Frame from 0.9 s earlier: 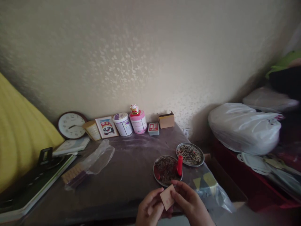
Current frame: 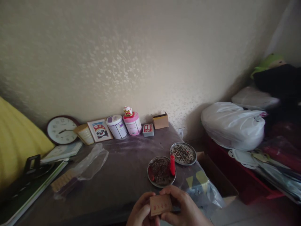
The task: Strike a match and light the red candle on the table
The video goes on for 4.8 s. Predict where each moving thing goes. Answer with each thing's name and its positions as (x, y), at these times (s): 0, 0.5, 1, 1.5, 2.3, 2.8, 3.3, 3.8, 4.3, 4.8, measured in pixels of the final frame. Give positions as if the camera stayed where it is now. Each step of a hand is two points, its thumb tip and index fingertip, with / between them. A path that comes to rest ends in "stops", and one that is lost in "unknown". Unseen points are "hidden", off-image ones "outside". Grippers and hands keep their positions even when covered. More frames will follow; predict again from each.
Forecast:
small brown matchbox: (161, 204) (159, 199) (157, 200) (155, 201) (151, 201) (151, 201) (152, 200) (150, 200) (143, 195) (149, 197)
wooden matchstick: hidden hidden hidden hidden hidden hidden hidden (161, 199) (163, 190) (160, 189)
left hand: (152, 201)/(154, 195) (155, 197)/(156, 198) (162, 206)/(155, 191) (160, 202)/(153, 191) (155, 196)/(152, 192) (154, 196)/(152, 192) (155, 196)/(153, 193) (154, 195)/(152, 192) (146, 191)/(145, 193) (153, 195)/(153, 194)
right hand: (162, 217)/(161, 199) (161, 194)/(161, 204) (164, 190)/(165, 203) (167, 188)/(167, 202) (166, 202)/(162, 209) (167, 203)/(164, 209) (167, 202)/(165, 209) (165, 196)/(164, 205) (170, 190)/(168, 197) (164, 190)/(164, 198)

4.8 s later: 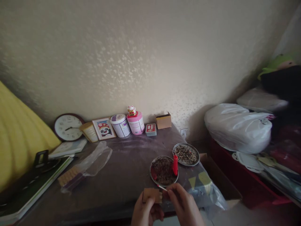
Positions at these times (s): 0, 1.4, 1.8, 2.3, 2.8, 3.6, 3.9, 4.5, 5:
small brown matchbox: (152, 195) (159, 194) (158, 194) (153, 193) (153, 197) (158, 200) (156, 192) (158, 193) (141, 186)
wooden matchstick: (163, 188) (168, 183) (165, 193) (165, 191) (163, 202) (164, 207) (171, 188) (168, 192) (170, 184)
left hand: (156, 193)/(155, 193) (158, 197)/(159, 191) (150, 199)/(156, 188) (142, 197)/(156, 190) (151, 198)/(157, 189) (156, 197)/(162, 193) (152, 195)/(157, 190) (156, 198)/(159, 190) (141, 193)/(146, 186)
right hand: (167, 189)/(167, 197) (171, 184)/(171, 192) (170, 193)/(169, 200) (166, 195)/(164, 196) (166, 199)/(163, 204) (167, 202)/(166, 210) (175, 185)/(173, 187) (173, 195)/(171, 195) (174, 182)/(173, 186)

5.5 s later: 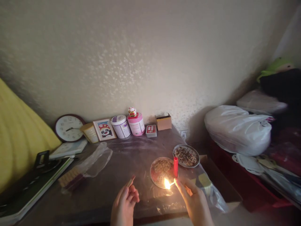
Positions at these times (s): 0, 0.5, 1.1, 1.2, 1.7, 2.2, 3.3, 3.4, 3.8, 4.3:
wooden matchstick: (172, 184) (172, 183) (170, 185) (170, 185) (171, 186) (169, 186) (171, 174) (172, 170) (181, 157) (181, 158)
right hand: (178, 181)/(174, 186) (178, 180)/(175, 187) (175, 181)/(174, 185) (175, 181)/(174, 186) (174, 182)/(173, 188) (172, 182)/(171, 187) (175, 172)/(174, 175) (178, 170)/(177, 172) (188, 162)/(187, 163) (186, 162)/(185, 163)

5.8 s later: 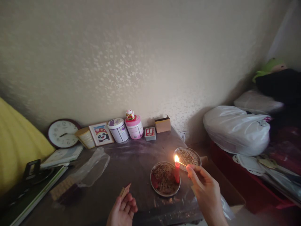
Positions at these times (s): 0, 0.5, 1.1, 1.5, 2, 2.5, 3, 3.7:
small brown matchbox: (126, 191) (124, 191) (120, 191) stops
wooden matchstick: (182, 164) (164, 181) (159, 184) stops
left hand: (122, 193)/(126, 193) (120, 195)/(125, 193) (114, 194)/(121, 193) stops
right hand: (188, 168)/(187, 170) (169, 182)/(168, 187) (164, 183)/(161, 186) (164, 184)/(162, 187) stops

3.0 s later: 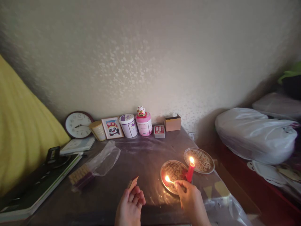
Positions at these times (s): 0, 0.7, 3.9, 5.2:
small brown matchbox: (133, 184) (133, 184) hidden (178, 207)
wooden matchstick: (171, 182) (171, 183) (215, 169) hidden
right hand: (177, 182)/(173, 186) (176, 182)/(172, 187) (220, 175)/(215, 173) (182, 207)/(177, 194)

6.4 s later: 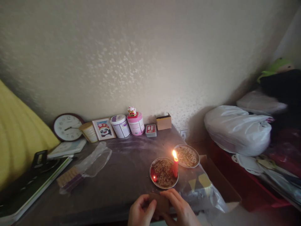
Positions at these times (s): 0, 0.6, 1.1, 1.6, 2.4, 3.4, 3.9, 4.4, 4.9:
small brown matchbox: (159, 203) (156, 196) (158, 206) (159, 205) (158, 207) stops
left hand: (156, 198)/(155, 201) (153, 196)/(149, 191) (161, 209)/(156, 190) (161, 208)/(158, 192) (159, 210)/(161, 199) (156, 212)/(159, 197) stops
right hand: (169, 216)/(158, 197) (169, 200)/(164, 199) (165, 196)/(164, 192) (169, 190)/(168, 189) (166, 200)/(161, 200) (167, 201)/(163, 204) (166, 200)/(164, 205) (167, 201)/(164, 201) (168, 199)/(163, 199)

